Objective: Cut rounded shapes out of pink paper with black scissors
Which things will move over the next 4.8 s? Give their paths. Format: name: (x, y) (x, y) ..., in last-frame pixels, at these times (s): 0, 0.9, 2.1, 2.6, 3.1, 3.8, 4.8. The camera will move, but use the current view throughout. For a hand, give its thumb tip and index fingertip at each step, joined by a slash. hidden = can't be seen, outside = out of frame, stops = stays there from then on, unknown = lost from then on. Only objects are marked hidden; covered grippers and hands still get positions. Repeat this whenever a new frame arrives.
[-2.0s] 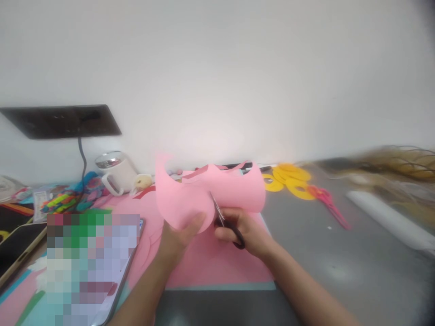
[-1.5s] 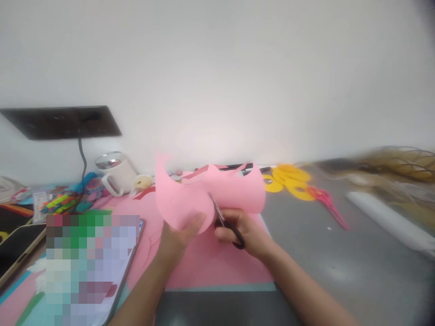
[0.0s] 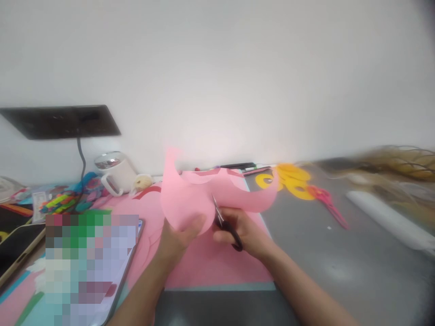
left hand: (205, 212)/(192, 195) (205, 215)/(193, 194) (207, 217)/(198, 210) (205, 213)/(200, 207) (205, 213)/(200, 210) (202, 213)/(192, 220) (203, 213)/(199, 208)

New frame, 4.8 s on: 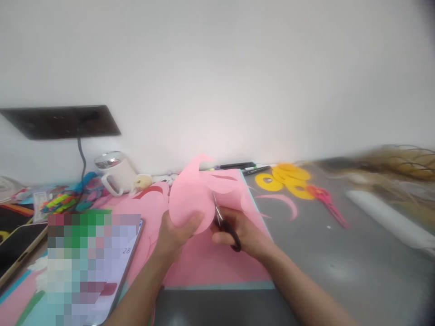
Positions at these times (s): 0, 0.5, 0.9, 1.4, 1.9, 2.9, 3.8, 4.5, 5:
left hand: (203, 213)/(199, 208) (203, 213)/(200, 207) (202, 211)/(199, 207) (203, 213)/(199, 208) (201, 212)/(194, 213) (205, 212)/(199, 211) (205, 213)/(198, 208) (201, 212)/(197, 210) (205, 213)/(201, 229)
right hand: (209, 244)/(220, 232) (210, 241)/(220, 232) (209, 237)/(221, 232) (210, 235)/(221, 233) (210, 234)/(220, 232) (208, 238)/(217, 226) (210, 233)/(215, 228) (213, 235)/(219, 232) (207, 230)/(211, 231)

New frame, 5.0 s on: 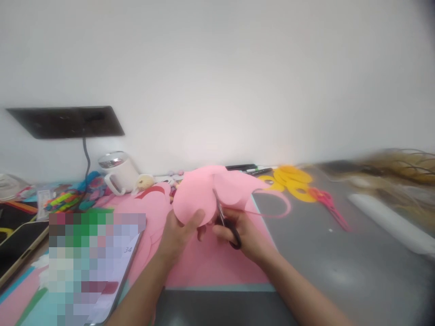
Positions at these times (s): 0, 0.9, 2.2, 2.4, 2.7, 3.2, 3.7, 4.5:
left hand: (207, 213)/(203, 229) (208, 218)/(201, 227) (205, 217)/(196, 231) (205, 215)/(196, 231) (207, 219)/(195, 231) (207, 216)/(200, 224) (206, 219)/(194, 228) (206, 217)/(194, 228)
right hand: (209, 230)/(213, 231) (212, 231)/(215, 228) (217, 232)/(223, 232) (218, 234)/(223, 233) (215, 234)/(224, 233) (212, 234)/(227, 231) (214, 233)/(226, 232) (215, 230)/(229, 230)

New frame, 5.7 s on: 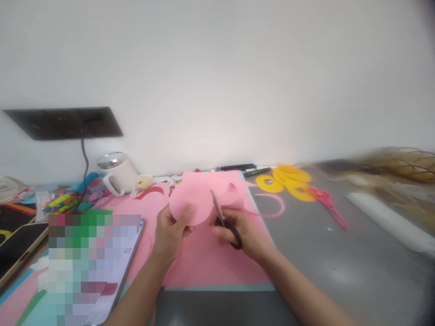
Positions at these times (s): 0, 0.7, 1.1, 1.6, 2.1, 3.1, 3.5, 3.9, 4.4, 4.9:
left hand: (198, 209)/(188, 218) (205, 216)/(199, 208) (205, 217)/(198, 209) (204, 216)/(195, 215) (201, 214)/(190, 217) (204, 213)/(197, 235) (203, 213)/(198, 234) (204, 214)/(197, 235) stops
right hand: (212, 235)/(216, 231) (211, 235)/(224, 232) (217, 234)/(225, 231) (219, 235)/(224, 231) (212, 232)/(216, 229) (209, 236)/(220, 231) (209, 233)/(218, 231) (208, 233)/(218, 233) (209, 235)/(221, 234) (210, 234)/(226, 232)

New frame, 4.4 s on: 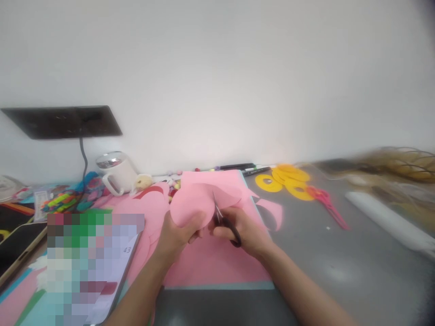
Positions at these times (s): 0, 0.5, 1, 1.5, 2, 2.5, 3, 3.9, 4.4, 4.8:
left hand: (205, 216)/(197, 233) (205, 216)/(197, 234) (204, 216)/(196, 235) (204, 215)/(195, 234) (204, 215)/(193, 232) (204, 215)/(192, 232) (204, 216)/(191, 229) (203, 216)/(192, 228) (201, 213)/(189, 228) (202, 216)/(188, 227)
right hand: (209, 234)/(221, 233) (210, 233)/(226, 231) (211, 230)/(226, 232) (216, 231)/(225, 232) stops

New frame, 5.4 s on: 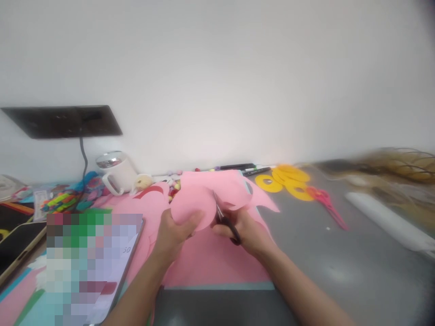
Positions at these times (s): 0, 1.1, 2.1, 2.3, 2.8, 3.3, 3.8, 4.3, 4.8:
left hand: (205, 218)/(194, 220) (202, 215)/(190, 224) (200, 213)/(186, 220) (200, 213)/(183, 222) (201, 214)/(187, 226) (199, 210)/(184, 223) (198, 210)/(182, 221) (200, 210)/(188, 220) (199, 211)/(182, 221)
right hand: (213, 231)/(220, 222) (216, 232)/(228, 232) (217, 231)/(220, 230) (216, 231)/(220, 230) (218, 231)/(229, 230) (220, 232)/(228, 229) stops

